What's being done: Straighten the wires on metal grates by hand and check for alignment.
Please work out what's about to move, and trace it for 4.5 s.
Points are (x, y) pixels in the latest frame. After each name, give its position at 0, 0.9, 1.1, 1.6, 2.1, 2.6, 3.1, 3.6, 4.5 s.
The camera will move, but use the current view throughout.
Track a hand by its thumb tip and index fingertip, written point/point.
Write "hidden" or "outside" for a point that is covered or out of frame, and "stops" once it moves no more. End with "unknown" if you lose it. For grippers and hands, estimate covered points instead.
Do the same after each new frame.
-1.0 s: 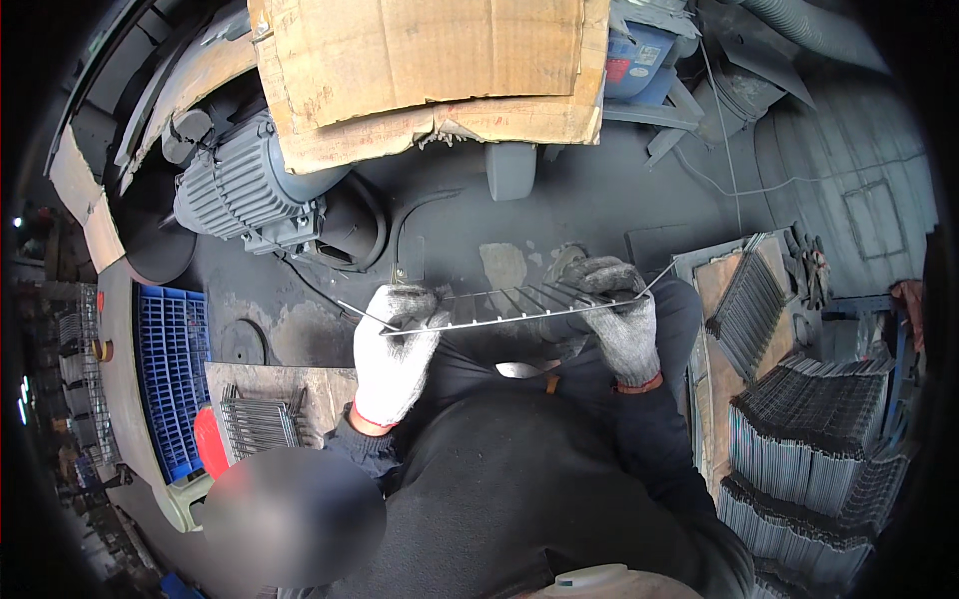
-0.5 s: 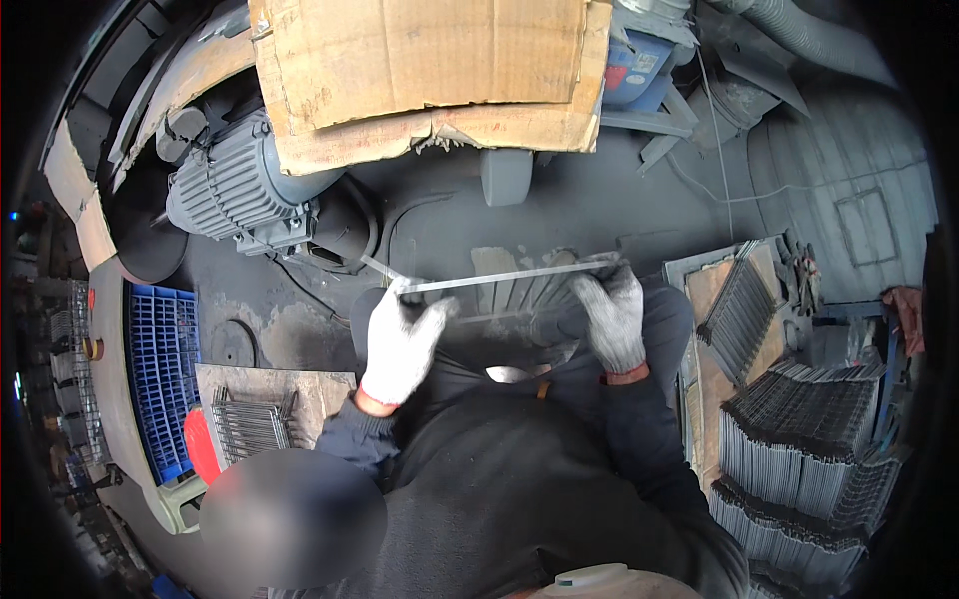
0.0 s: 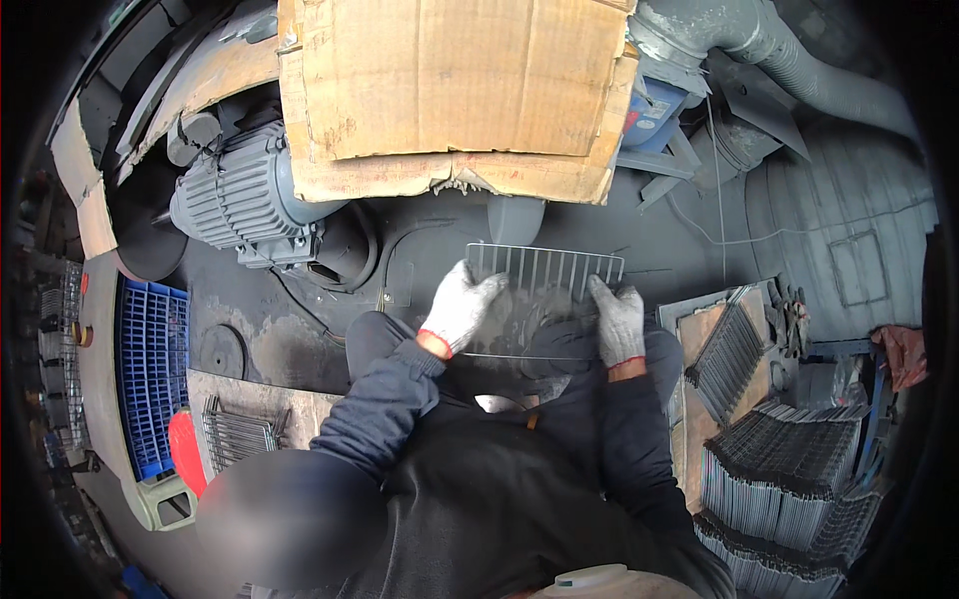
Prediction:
rectangular metal wire grate: (538, 302) (465, 313) (509, 329) (541, 290) (504, 322) (526, 313) (486, 303) (471, 307) (538, 311)
left hand: (496, 279)/(487, 272) (423, 294)/(412, 290) (476, 316)/(461, 299) (459, 348)/(393, 307) (447, 336)/(444, 341) (476, 297)/(464, 288) (444, 285)/(434, 281) (432, 288)/(425, 290) (494, 286)/(485, 283)
right hand: (590, 276)/(590, 273) (524, 283)/(536, 269) (568, 305)/(621, 272) (585, 324)/(586, 307) (611, 326)/(631, 310) (583, 294)/(583, 283) (545, 276)/(547, 262) (525, 283)/(527, 271) (592, 306)/(587, 289)

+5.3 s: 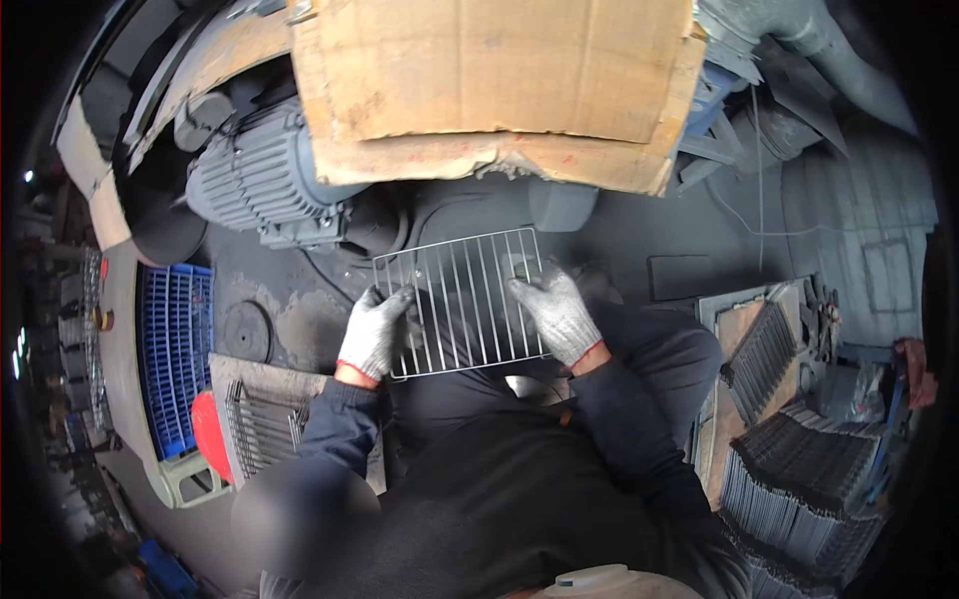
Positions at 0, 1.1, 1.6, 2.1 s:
rectangular metal wire grate: (463, 304) (511, 335) (519, 328) (570, 279)
left hand: (412, 291)/(409, 290) (435, 342)/(428, 326) (454, 334)/(442, 321) (524, 271)/(505, 266)
right hand: (519, 283)/(518, 274) (569, 333)/(573, 312) (576, 322)/(581, 305) (619, 264)/(620, 257)

